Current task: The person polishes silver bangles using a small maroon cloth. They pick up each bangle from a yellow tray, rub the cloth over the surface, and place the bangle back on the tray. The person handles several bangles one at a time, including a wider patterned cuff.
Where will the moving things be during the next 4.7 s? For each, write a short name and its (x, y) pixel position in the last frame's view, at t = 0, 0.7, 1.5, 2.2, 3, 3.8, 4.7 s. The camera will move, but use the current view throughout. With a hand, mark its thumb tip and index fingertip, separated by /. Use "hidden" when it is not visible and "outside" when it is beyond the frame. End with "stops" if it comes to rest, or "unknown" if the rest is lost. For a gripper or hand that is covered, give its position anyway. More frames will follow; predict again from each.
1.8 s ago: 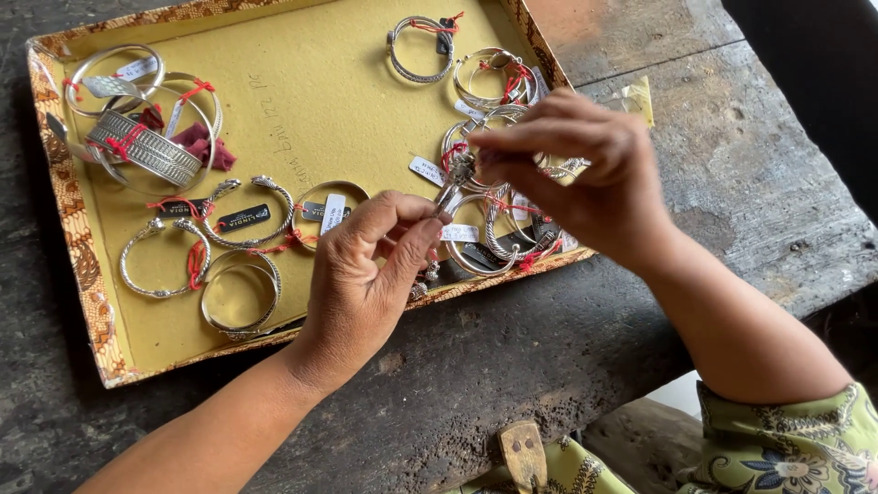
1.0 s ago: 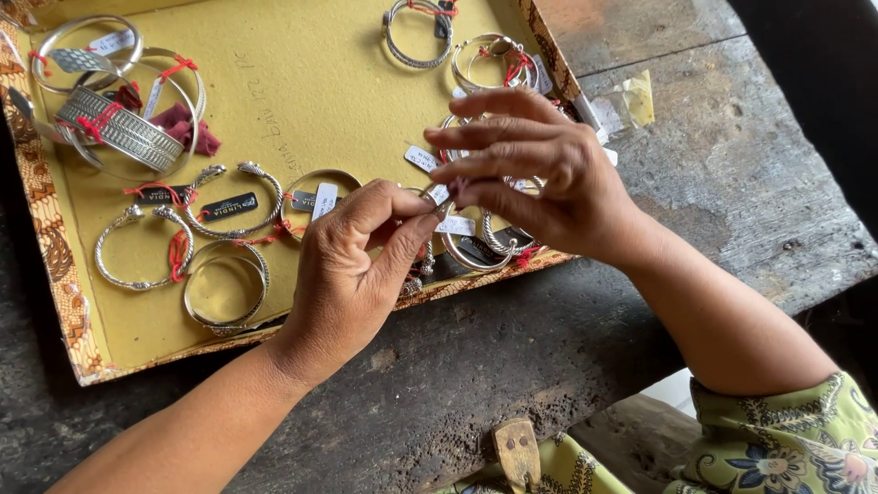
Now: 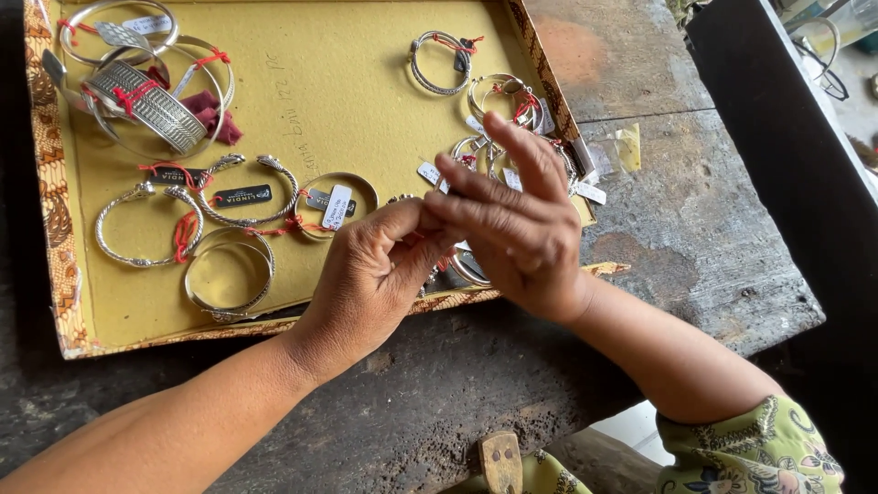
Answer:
small maroon polishing cloth: (501, 156) (543, 124) (465, 219) (463, 224) hidden (504, 190) (481, 218)
ornate slim silver bangle: (469, 197) (475, 183) (454, 225) hidden hidden (479, 234) (456, 232)
left hand: (458, 239)/(461, 232) (452, 230)/(449, 238) (460, 232)/(459, 260) (458, 236)/(476, 225) (455, 233)/(461, 249) (463, 241)/(468, 253) (456, 239)/(461, 241)
right hand: (460, 212)/(432, 196) (552, 138)/(544, 95) (461, 224)/(460, 206) (468, 230)/(459, 218) (458, 234)/(447, 222) (504, 171)/(497, 161) (459, 230)/(450, 221)

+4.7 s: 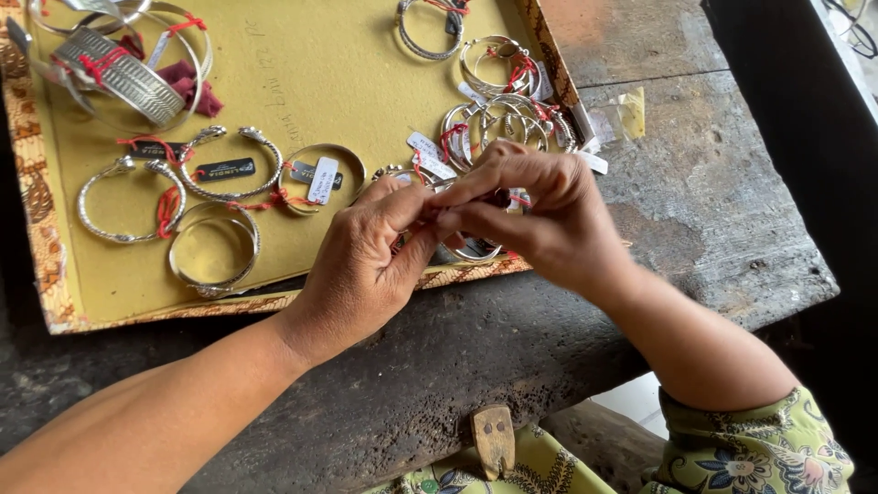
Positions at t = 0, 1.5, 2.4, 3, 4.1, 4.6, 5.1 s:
small maroon polishing cloth: (473, 203) (501, 167) hidden hidden (436, 122) (442, 131) (446, 139)
ornate slim silver bangle: (446, 220) (415, 171) stops
wide patterned silver cuff: (118, 75) (142, 85) (275, 105) (401, 124) hidden (421, 124) (388, 109)
bunch of large thin silver bangles: (154, 63) (154, 63) (190, 106) (195, 91) stops
shiny open silver cuff: (58, 30) hidden (232, 72) (108, 47) stops
left hand: (448, 226)/(454, 228) (123, 120)/(142, 74) outside (411, 168)/(420, 134) (440, 185)/(450, 155) (434, 170)/(434, 175) (424, 159)/(413, 131)
right hand: (450, 217)/(440, 207) (479, 193)/(480, 169) (411, 210)/(401, 212) (470, 147)/(471, 141) (421, 163)/(414, 163) (417, 169)/(417, 153) (437, 161)/(438, 125)

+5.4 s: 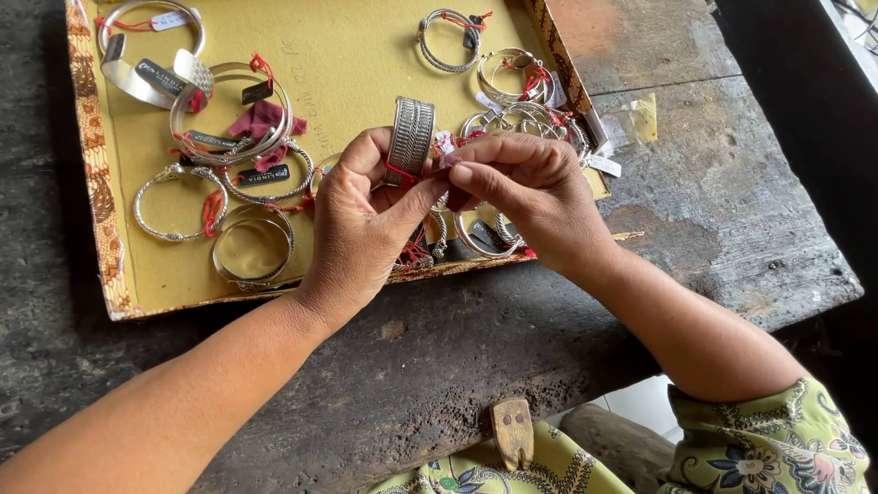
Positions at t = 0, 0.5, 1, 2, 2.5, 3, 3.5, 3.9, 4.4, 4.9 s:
small maroon polishing cloth: (450, 165) (467, 174) (455, 187) (454, 173) (483, 154) (507, 153) (485, 148) (427, 88) outside (485, 41)
wide patterned silver cuff: (410, 139) (416, 143) (393, 136) (446, 179) (486, 201) (488, 187) (453, 159) (410, 73) hidden hidden
left hand: (451, 180)/(429, 160) (444, 181)/(431, 157) (415, 171)/(408, 156) (460, 209)/(475, 179) (477, 221)/(493, 218) (461, 209)/(472, 195) (423, 154)/(470, 120) (390, 30)/(414, 16) outside outside
right hand: (459, 175)/(446, 173) (478, 158)/(475, 168) (473, 214)/(465, 191) (457, 210)/(455, 197) (502, 169)/(501, 153) (519, 166)/(486, 124) (488, 164)/(495, 164) (426, 107)/(427, 117) outside outside

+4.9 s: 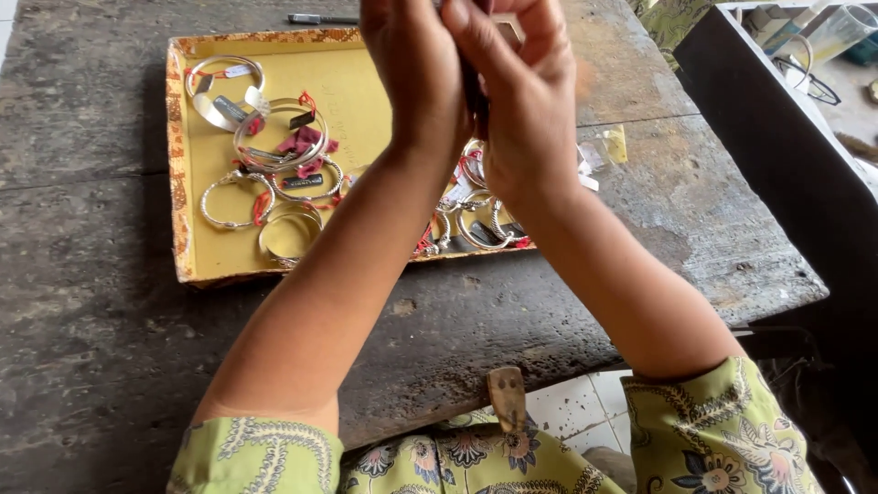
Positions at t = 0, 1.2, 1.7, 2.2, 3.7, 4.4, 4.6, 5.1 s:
small maroon polishing cloth: (475, 82) (457, 174) (445, 177) (468, 161) (478, 174) (488, 162) (466, 212) (464, 213)
wide patterned silver cuff: hidden (461, 209) (447, 210) hidden (464, 222) (474, 215) (474, 191) (474, 187)
left hand: outside (454, 226)/(462, 231) (447, 220)/(453, 220) (456, 214)/(461, 211) (457, 239)/(469, 241) (460, 242)/(473, 244) (454, 237)/(459, 230) (457, 221)/(467, 229)
right hand: (453, 15)/(483, 20) (460, 142)/(422, 153) (454, 157)/(423, 150) (465, 160)/(446, 126) (464, 182)/(443, 179) (485, 159)/(472, 197) (438, 230)/(448, 168) (434, 232)/(448, 158)

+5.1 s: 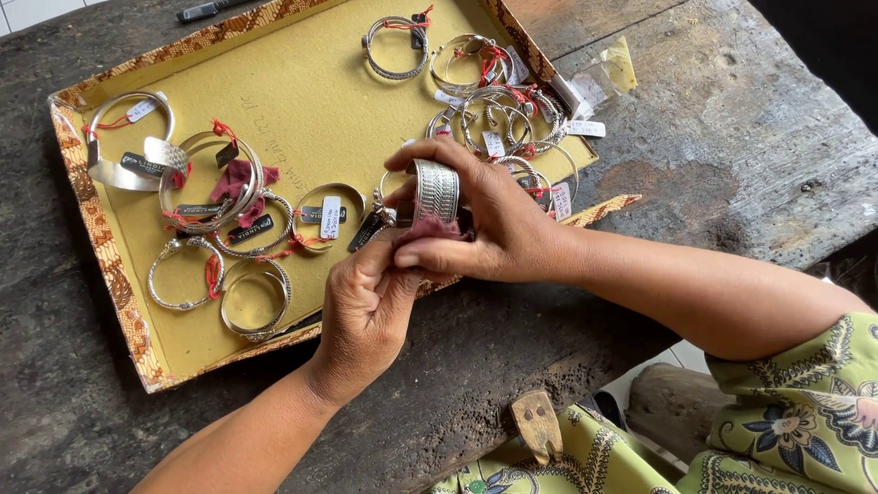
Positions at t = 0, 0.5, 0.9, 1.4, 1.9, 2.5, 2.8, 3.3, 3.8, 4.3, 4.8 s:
small maroon polishing cloth: (432, 231) (433, 216) (439, 165) (436, 179) (443, 191) (431, 219) (433, 178) (433, 161) (436, 175) (429, 175) (430, 200)
wide patterned silver cuff: (436, 193) (433, 190) (442, 220) (436, 225) (428, 218) (426, 192) (429, 221) (431, 214) (427, 221) (424, 219) (413, 205)
left hand: (424, 246)/(442, 244) (423, 248)/(442, 248) (434, 252)/(454, 256) (430, 254)/(449, 260) (419, 248)/(442, 255) (407, 242)/(425, 245) (422, 247)/(444, 257) stops
right hand: (400, 266)/(394, 164) (394, 262)/(387, 170) (423, 148)/(389, 186) (421, 153)/(386, 175) (413, 187)/(392, 176) (392, 261)/(381, 159) (419, 149)/(402, 189) (421, 142)/(386, 177) (407, 171)/(384, 174) (397, 160)/(384, 185) (397, 208)/(363, 177)

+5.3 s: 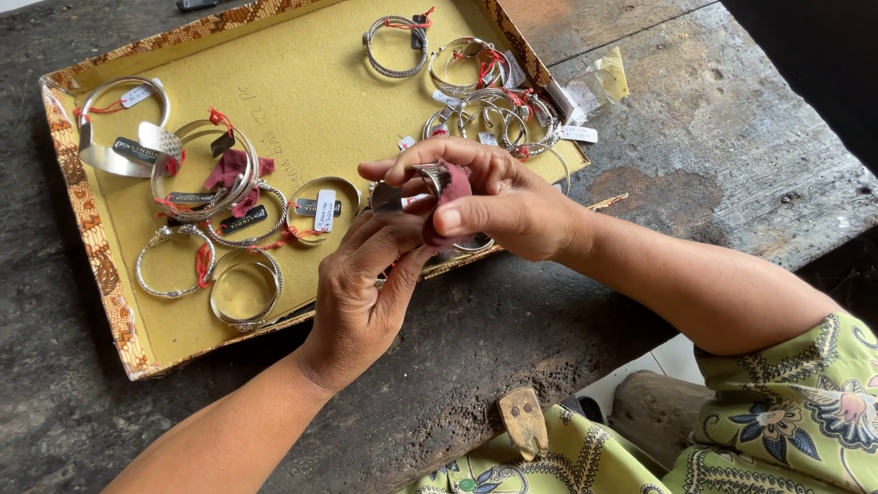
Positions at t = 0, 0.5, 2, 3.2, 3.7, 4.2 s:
small maroon polishing cloth: (450, 199) (436, 180) (459, 195) hidden hidden hidden
wide patterned silver cuff: (418, 195) (416, 214) (425, 206) (370, 167) (368, 185) (340, 154)
left hand: (428, 245)/(442, 231) (425, 249)/(440, 240) (418, 236)/(430, 241) (339, 184)/(386, 163) (326, 175)/(356, 136) (335, 185)/(353, 163)
right hand: (443, 222)/(398, 179) (422, 202)/(379, 174) (423, 153)/(388, 163) (383, 215)/(383, 216) (388, 248)/(364, 231) (392, 218)/(384, 193)

